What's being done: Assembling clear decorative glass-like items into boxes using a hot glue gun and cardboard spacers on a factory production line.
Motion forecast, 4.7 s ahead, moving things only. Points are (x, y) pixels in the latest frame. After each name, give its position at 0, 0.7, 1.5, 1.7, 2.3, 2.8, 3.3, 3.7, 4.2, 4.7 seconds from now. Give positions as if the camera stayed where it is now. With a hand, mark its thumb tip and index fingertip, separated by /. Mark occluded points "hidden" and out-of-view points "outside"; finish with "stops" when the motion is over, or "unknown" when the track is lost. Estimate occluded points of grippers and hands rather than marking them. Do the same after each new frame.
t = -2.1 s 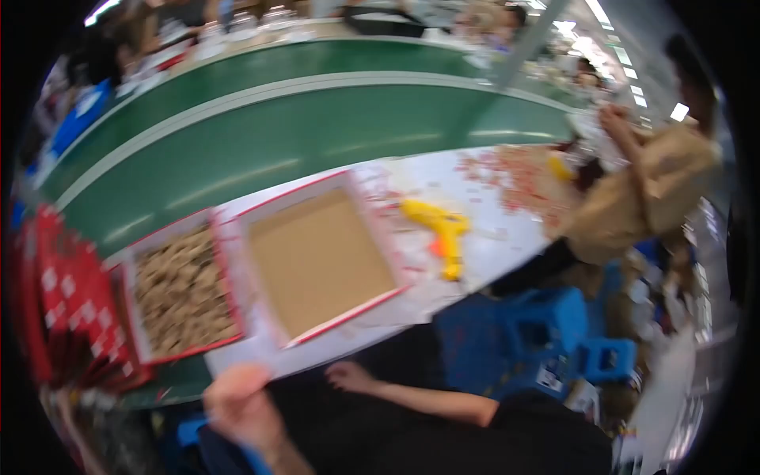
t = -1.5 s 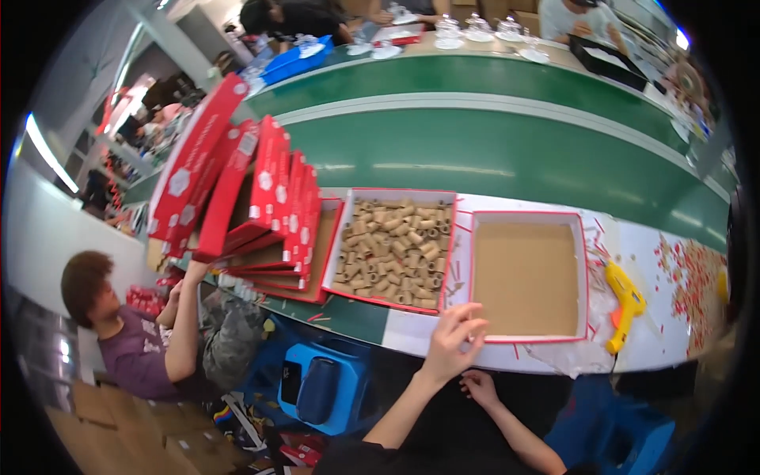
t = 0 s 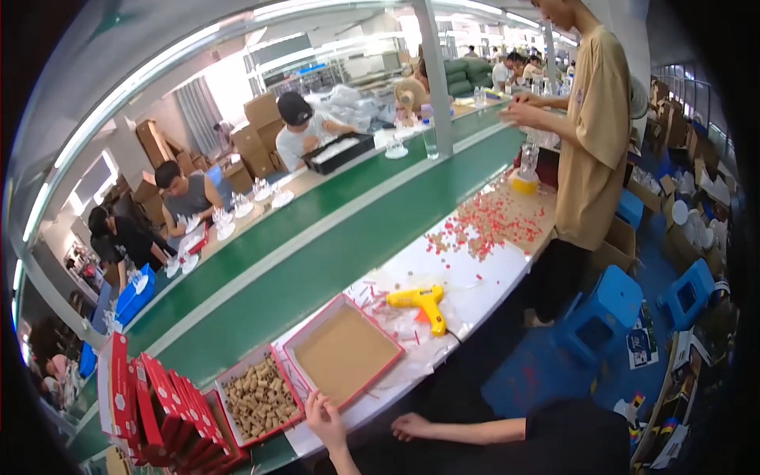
yellow hot glue gun: (424, 302) (424, 297) (429, 283) (427, 287) stops
right hand: (392, 425)/(391, 429) (424, 310)/(433, 311) (427, 301)/(423, 298) (425, 305)/(421, 302) (428, 303)/(424, 300) (433, 304)/(431, 300) (439, 309)/(436, 302) (432, 314)/(429, 306) stops

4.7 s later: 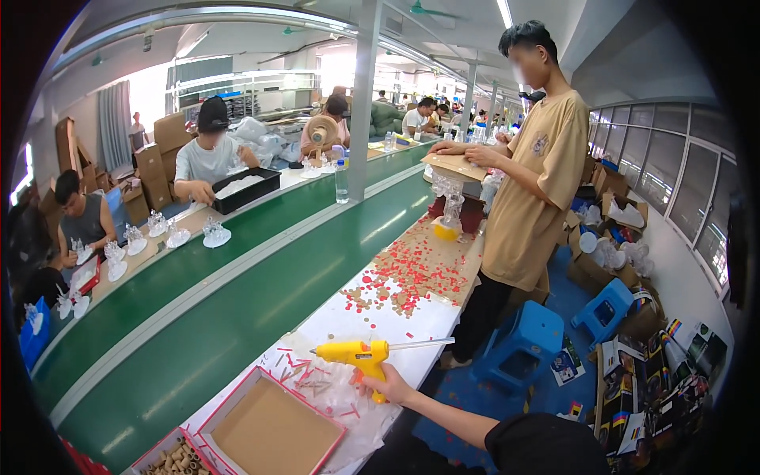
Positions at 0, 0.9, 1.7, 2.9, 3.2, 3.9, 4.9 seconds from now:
right hand: (364, 379)/(357, 372) (376, 369)/(369, 364) (377, 368)/(369, 362) (373, 372)/(366, 366) stops

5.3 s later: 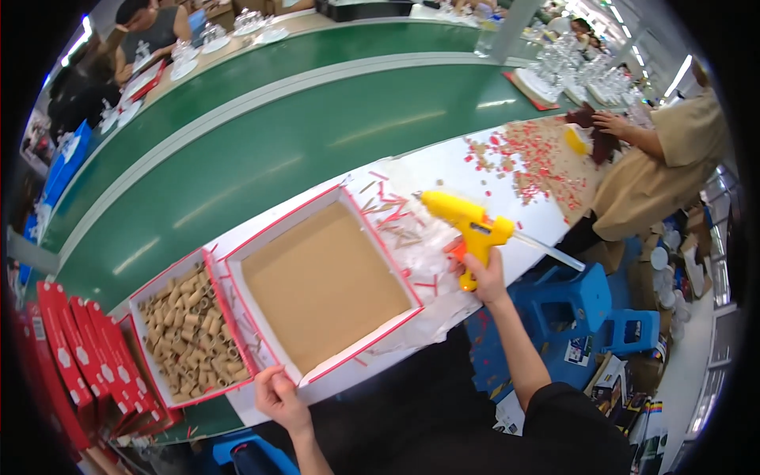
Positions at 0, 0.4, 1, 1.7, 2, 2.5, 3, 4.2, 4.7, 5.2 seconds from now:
yellow hot glue gun: (473, 224) (487, 225) (465, 277) (377, 327) (310, 356) (278, 337) (284, 344) (385, 313) (385, 353) (357, 432)
shallow red box with cardboard lining: (322, 285) (322, 285) (343, 284) (350, 295) (354, 292) (356, 302) (353, 297) hidden (359, 295) (357, 296)
left hand: (274, 373)/(280, 369) (275, 369)/(273, 360) (308, 366)/(297, 339) (314, 370)/(303, 346) (330, 363)/(321, 340) stops
right hand: (466, 255)/(459, 245) (466, 257)/(460, 239) (432, 287)/(428, 258) (390, 316)/(383, 296) (401, 318)/(397, 306) (369, 300)/(378, 298) (373, 292)/(387, 296) (429, 258)/(436, 264) (434, 297)/(443, 298) (433, 366)/(436, 361)

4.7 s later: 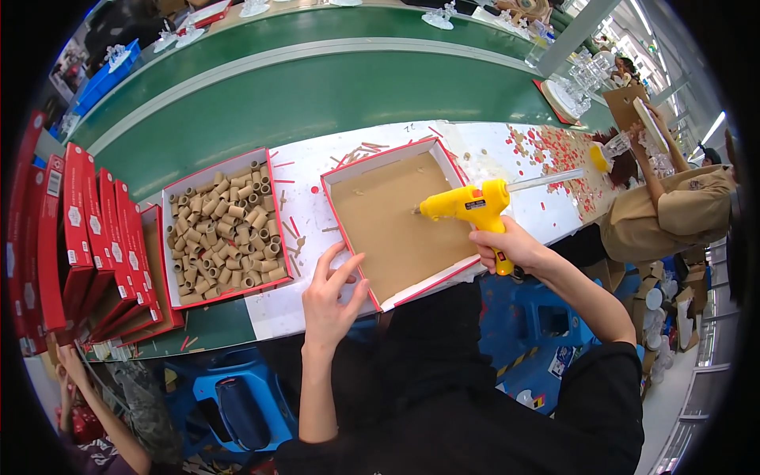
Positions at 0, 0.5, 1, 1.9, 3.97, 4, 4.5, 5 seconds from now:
yellow hot glue gun: (476, 208) (462, 262) (483, 255) (542, 214) (556, 207) stops
clear glass-like ornament on round base: hidden hidden hidden hidden (511, 80) (513, 84) (476, 149) (436, 132)
left hand: (366, 282)/(359, 258) (363, 281)/(359, 257) (365, 281)/(360, 257) (350, 282)/(350, 257) (294, 232)/(302, 208) (301, 206)/(293, 168) (581, 135)/(557, 34) (510, 99)/(458, 18)
right hand: (471, 234)/(477, 239) (466, 293)/(466, 293) (485, 287)/(481, 287) (546, 228)/(530, 238) outside outside (513, 39)/(434, 16) (481, 139)/(441, 109)

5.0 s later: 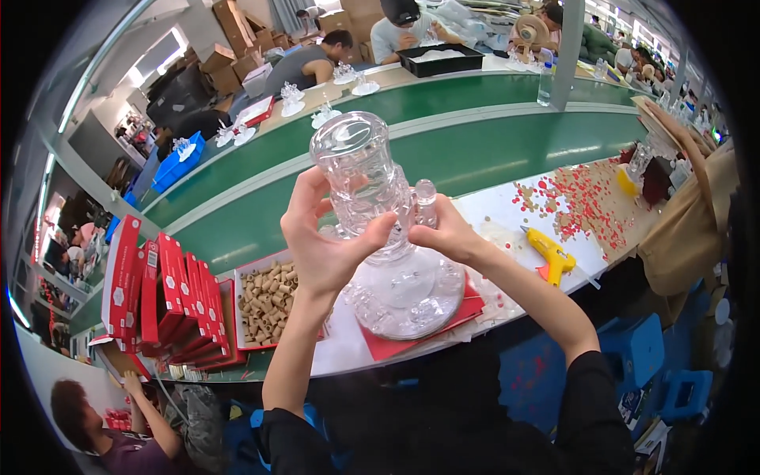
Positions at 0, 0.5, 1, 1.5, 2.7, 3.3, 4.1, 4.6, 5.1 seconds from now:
shallow red box with cardboard lining: (418, 309) (418, 309) (418, 309) (418, 309) (427, 284) (422, 286) (422, 286) (368, 343) (380, 343)
clear glass-like ornament on round base: (387, 232) (391, 241) (391, 265) (391, 261) (396, 262) (395, 260) (406, 290) (412, 325) (400, 315)
left hand: (389, 212)/(348, 164) (391, 217)/(359, 178) (298, 268)/(339, 226) (363, 282)/(385, 253) (351, 321)/(350, 311) (398, 368)/(392, 346) (398, 356)/(398, 339) (408, 340)/(431, 330) (336, 356)/(376, 340)
right hand: (403, 236)/(390, 213) (402, 238)/(397, 232) (400, 235)/(383, 231) (405, 255)/(410, 249) (453, 326)/(461, 318) (460, 281)/(463, 267) (383, 312)/(387, 243) (395, 363)/(393, 285) (433, 295)/(457, 198)

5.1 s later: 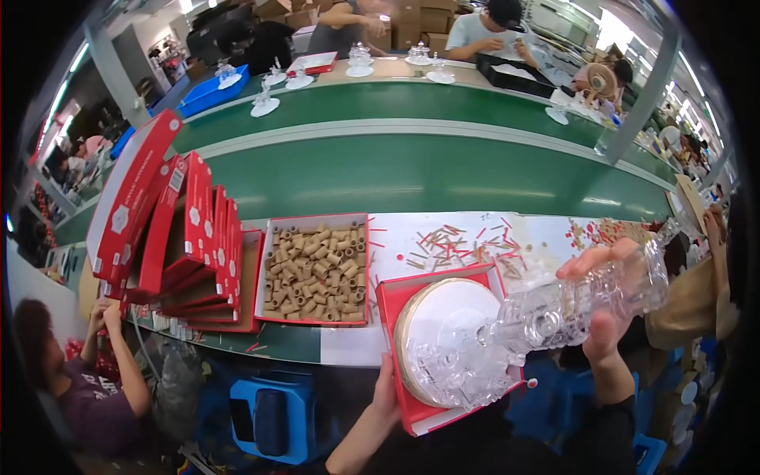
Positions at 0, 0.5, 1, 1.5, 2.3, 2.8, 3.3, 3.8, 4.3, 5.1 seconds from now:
yellow hot glue gun: (590, 298) (590, 298) (590, 298) (586, 300) (563, 352) (538, 367) (537, 364) (537, 362) (538, 361) (535, 367)
shallow red box with cardboard lining: (449, 348) (457, 291) (453, 280) stops
clear glass-like ornament on round base: (522, 327) (464, 255) (448, 223) stops
left hand: (378, 350)/(419, 340) (348, 314)/(337, 296) (327, 306)/(323, 303) outside/(558, 456) (450, 351)/(445, 334) (452, 354)/(447, 337) (449, 357)/(448, 340) (447, 361)/(448, 341) (448, 362)/(449, 343) (450, 357)/(444, 341)
right hand: (600, 315)/(611, 233) (471, 237)/(488, 185) (567, 303)/(574, 300) (584, 311)/(588, 322) (550, 383)/(544, 350) (532, 398)/(521, 383) (530, 397)/(521, 387) (531, 394)/(522, 384) (531, 395)/(523, 381) (530, 398)/(523, 388)

